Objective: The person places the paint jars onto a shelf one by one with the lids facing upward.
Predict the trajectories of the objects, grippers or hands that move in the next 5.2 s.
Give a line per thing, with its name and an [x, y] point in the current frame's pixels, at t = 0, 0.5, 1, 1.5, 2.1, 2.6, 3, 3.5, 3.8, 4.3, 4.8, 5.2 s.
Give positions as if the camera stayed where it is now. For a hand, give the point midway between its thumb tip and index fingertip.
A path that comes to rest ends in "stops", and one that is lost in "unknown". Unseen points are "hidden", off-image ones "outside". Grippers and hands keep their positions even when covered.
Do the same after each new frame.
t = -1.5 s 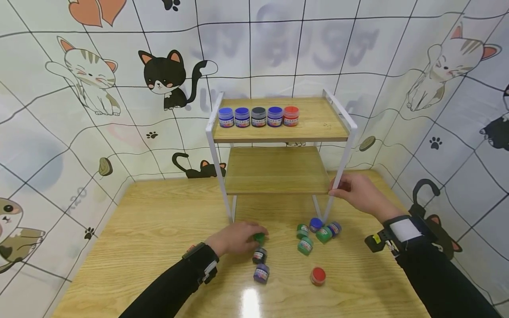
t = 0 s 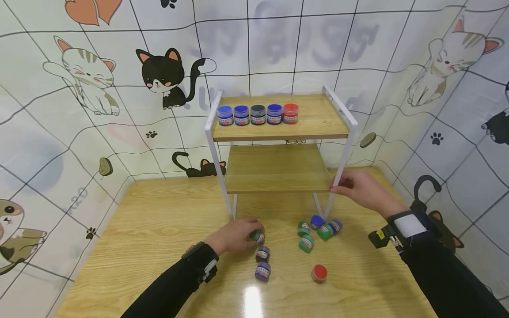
green paint jar: [257, 237] [258, 236] [259, 236] [259, 235] [259, 233] [259, 231] [261, 227] [266, 220] [273, 212] [281, 201] [293, 183] [300, 159]
left hand: [264, 239] [265, 238] [266, 238] [267, 237] [267, 235] [265, 232] [267, 228] [271, 221] [277, 214] [287, 203] [299, 185] [306, 160]

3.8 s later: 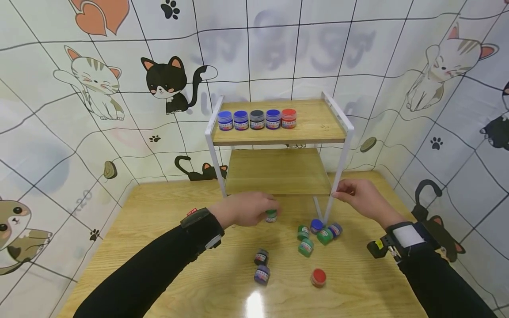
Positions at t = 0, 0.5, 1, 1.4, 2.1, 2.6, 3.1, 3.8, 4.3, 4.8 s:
green paint jar: [271, 215] [279, 204] [290, 185] [295, 162] [302, 129] [305, 115] [304, 117] stops
left hand: [276, 217] [285, 206] [297, 187] [303, 163] [310, 130] [313, 116] [312, 117] [316, 115] [313, 129] [298, 163]

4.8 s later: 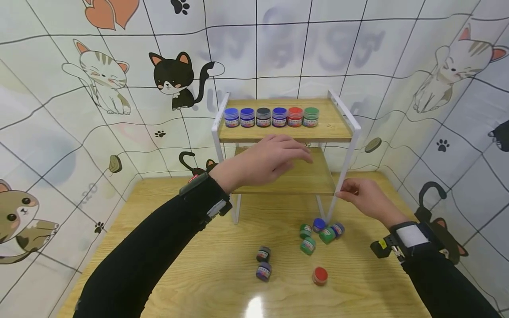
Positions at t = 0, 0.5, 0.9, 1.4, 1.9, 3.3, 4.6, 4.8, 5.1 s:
black paint jar: [263, 254] [263, 254] [263, 254] [263, 254] [263, 254] [263, 247] [263, 244] stops
left hand: [305, 162] [289, 190] [280, 207] [275, 224] [269, 243] [268, 249] [269, 245] stops

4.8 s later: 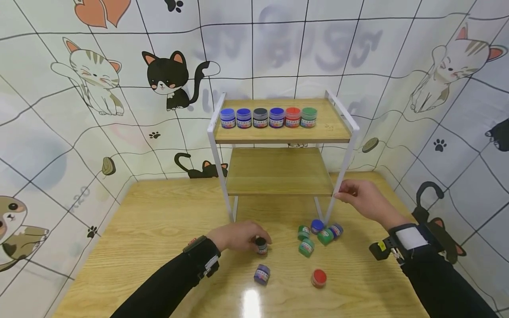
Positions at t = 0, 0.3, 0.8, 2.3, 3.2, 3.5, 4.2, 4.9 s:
black paint jar: [262, 246] [263, 244] [266, 239] [284, 224] [305, 190] [313, 176] [328, 134] [328, 117]
left hand: [268, 247] [270, 246] [273, 242] [290, 228] [312, 193] [322, 178] [339, 133] [339, 116]

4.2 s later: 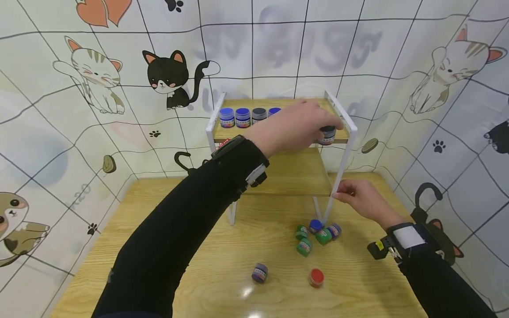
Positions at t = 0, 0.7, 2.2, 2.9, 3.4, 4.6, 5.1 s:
black paint jar: [326, 134] [326, 118] stops
left hand: [336, 134] [337, 117] [332, 120] [311, 170] [299, 199] [267, 257] [265, 273]

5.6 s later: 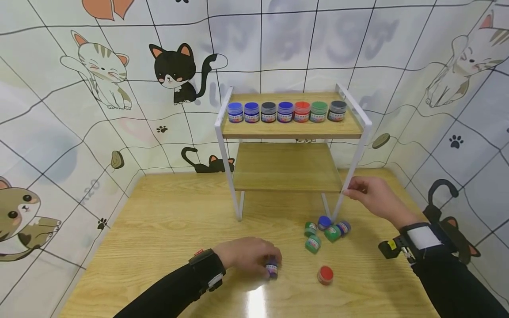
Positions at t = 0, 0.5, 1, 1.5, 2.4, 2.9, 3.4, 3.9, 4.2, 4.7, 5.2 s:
purple paint jar: [272, 268] [271, 263] [269, 260] [270, 255] [268, 255] [269, 247] [271, 235] [273, 223] [272, 211] [267, 186] [255, 175]
left hand: [279, 272] [279, 269] [277, 266] [277, 261] [277, 258] [277, 249] [279, 237] [281, 225] [280, 213] [273, 188] [256, 172]

